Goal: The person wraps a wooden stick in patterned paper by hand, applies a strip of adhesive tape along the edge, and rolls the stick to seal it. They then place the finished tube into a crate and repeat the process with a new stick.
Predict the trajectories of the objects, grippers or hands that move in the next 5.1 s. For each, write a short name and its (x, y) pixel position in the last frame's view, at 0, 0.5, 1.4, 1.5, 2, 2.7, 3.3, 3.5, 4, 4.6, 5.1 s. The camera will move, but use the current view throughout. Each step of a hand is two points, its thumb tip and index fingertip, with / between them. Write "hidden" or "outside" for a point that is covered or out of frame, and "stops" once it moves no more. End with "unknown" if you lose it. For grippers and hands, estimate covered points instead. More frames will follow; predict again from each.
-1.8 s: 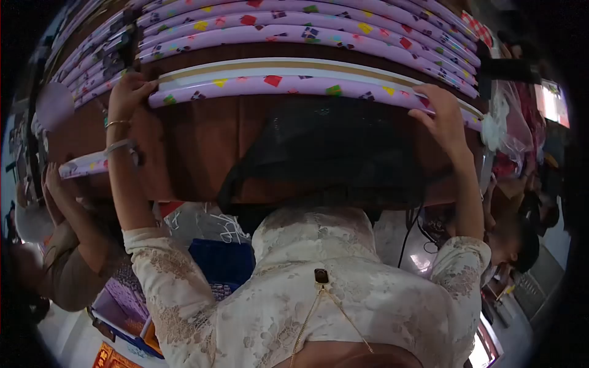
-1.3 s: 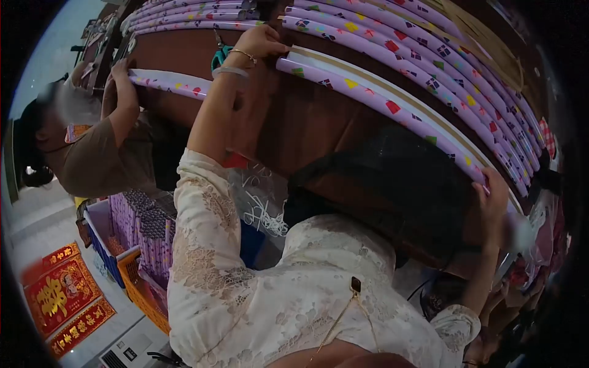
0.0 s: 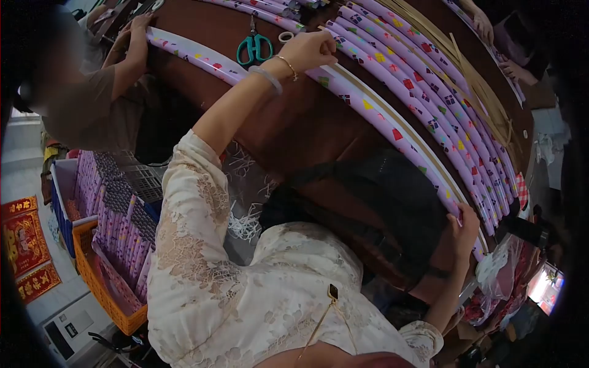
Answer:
purple patterned wrapping paper roll: (410, 150) (410, 149) (416, 151) (411, 150) (417, 159) stops
long thin tan strip: (419, 140) (420, 141) (427, 143) (422, 140) (426, 147) (431, 150) (425, 146) (426, 147) (425, 146) (430, 148) (429, 150)
left hand: (334, 61)/(330, 50) (320, 58)/(317, 48) (359, 112)/(366, 99) (355, 113)/(360, 99) (359, 111)/(366, 100) stops
right hand: (451, 215)/(461, 205) (452, 215)/(461, 204) (451, 210)/(461, 200) (450, 208)/(460, 200) (451, 208)/(461, 198) (458, 205)/(467, 195) (440, 162)/(439, 151) (437, 162)/(438, 153) (438, 164)/(438, 154) (464, 200)/(467, 195) (461, 229)/(471, 220)

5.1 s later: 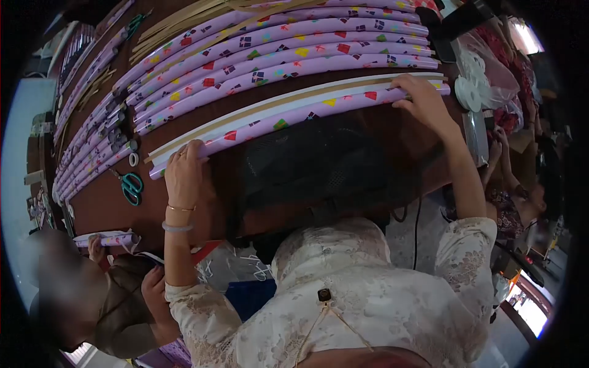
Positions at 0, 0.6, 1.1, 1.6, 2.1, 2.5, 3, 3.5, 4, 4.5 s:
purple patterned wrapping paper roll: (282, 121) (283, 119) (279, 120) (278, 119) (275, 118) (278, 118) (281, 121) (296, 117) (315, 108) (323, 99)
left hand: (202, 158)/(199, 144) (201, 158)/(200, 140) (199, 158)/(196, 145) (205, 159)/(194, 147) (200, 155)/(191, 146) (201, 157)/(193, 145) (202, 159)/(195, 145) (205, 157)/(200, 137) (209, 153)/(203, 134) (202, 147)/(200, 126)
right hand: (399, 104)/(398, 86) (397, 103)/(396, 85) (397, 101)/(399, 84) (402, 98)/(399, 80) (392, 101)/(394, 78) (397, 102)/(399, 86) (402, 103)/(401, 88) (404, 104)/(403, 89) (389, 108)/(401, 83) (387, 98)/(390, 82)

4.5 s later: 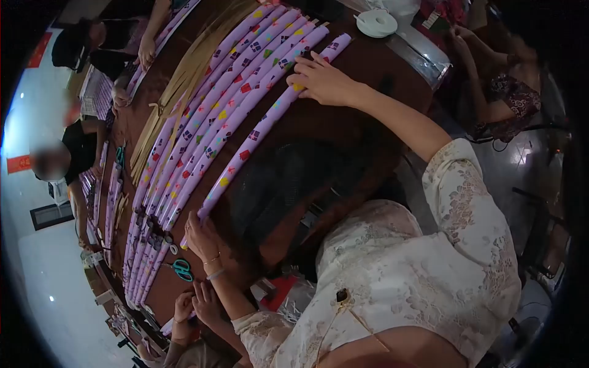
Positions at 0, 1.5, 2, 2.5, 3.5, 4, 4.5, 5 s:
purple patterned wrapping paper roll: (255, 138) (260, 137) (259, 135) (242, 156) (239, 162) (234, 167) (231, 173) (230, 171)
left hand: (204, 220)/(194, 207) (199, 214)/(195, 209) (199, 212)/(197, 208) (199, 213)/(196, 208) (201, 211)/(198, 207) stops
right hand: (303, 96)/(293, 82) (307, 111)/(289, 89) (343, 61)/(340, 38) (304, 115)/(283, 101) (275, 133)/(251, 151) (267, 139)/(246, 158) (247, 165)/(220, 178) (246, 160)/(230, 186)

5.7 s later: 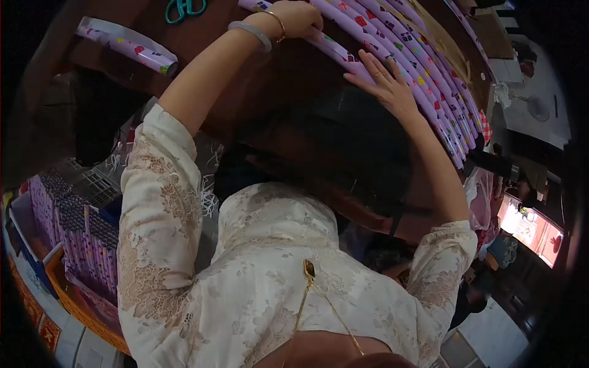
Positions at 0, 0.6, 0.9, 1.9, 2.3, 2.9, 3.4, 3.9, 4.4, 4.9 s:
purple patterned wrapping paper roll: (375, 85) (367, 77) (367, 74) (363, 64) (360, 65) (355, 59) (355, 53) (352, 52) (358, 55) (366, 65)
left hand: (315, 33)/(310, 27) (321, 38)/(319, 28) (322, 37)/(320, 26) outside outside outside outside outside (264, 1)/(250, 1) outside
right hand: (371, 87)/(348, 70) (349, 78)/(338, 49) (352, 76)/(336, 52) (359, 75)/(352, 40) (341, 57)/(335, 25) (335, 52)/(343, 5) (321, 52)/(298, 26) (306, 33)/(291, 4) (342, 64)/(326, 35) (367, 72)/(358, 45)

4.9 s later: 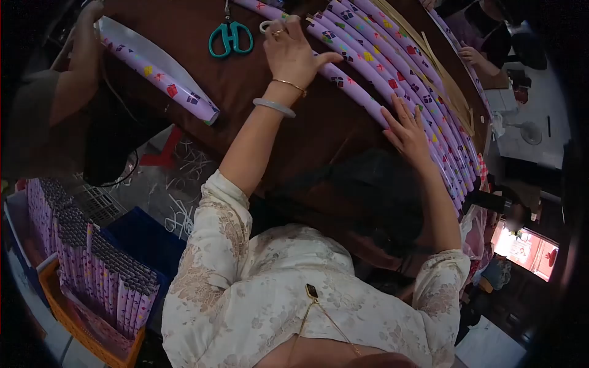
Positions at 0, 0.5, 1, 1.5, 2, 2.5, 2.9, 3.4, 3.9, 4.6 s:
purple patterned wrapping paper roll: (388, 125) (391, 123) (389, 123) (389, 127) (390, 129) (374, 122) (390, 134) (389, 132) (404, 123) (392, 83)
left hand: (340, 56)/(295, 20) (269, 24)/(230, 10) (299, 48)/(287, 48) (300, 48)/(286, 50) (300, 48)/(283, 49) (286, 43)/(274, 47) (288, 42)/(272, 46) (289, 43)/(274, 41) (317, 4)/(305, 3) (312, 142)/(315, 132)
right hand: (388, 130)/(384, 107) (390, 131)/(385, 109) (390, 132)/(386, 110) (377, 122)/(374, 99) (413, 152)/(413, 139) (407, 163)/(411, 143) (444, 212)/(454, 203) (453, 209)/(458, 209) (466, 195)/(469, 191) (450, 197)/(446, 193)

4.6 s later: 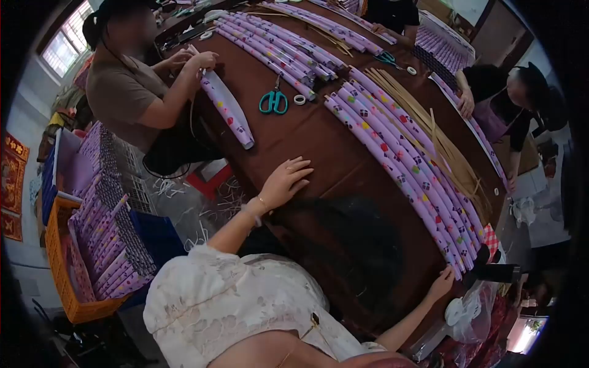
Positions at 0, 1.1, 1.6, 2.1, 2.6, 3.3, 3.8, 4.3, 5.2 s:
purple patterned wrapping paper roll: hidden hidden hidden (128, 286) (129, 285) (63, 252) (22, 148) (480, 231) (434, 216)
left hand: (305, 179)/(309, 172) (294, 182)/(292, 183) (164, 217)/(162, 216) (137, 265)/(131, 269) (136, 268)/(131, 269) (19, 217)/(21, 220) unknown
right hand: (450, 266)/(448, 265) (429, 240)/(431, 231) (281, 185)/(276, 181) (290, 172)/(289, 168) (320, 170)/(316, 160) (391, 189)/(385, 170) (379, 193)/(369, 175) (467, 193)/(450, 155) (411, 304)/(427, 269)

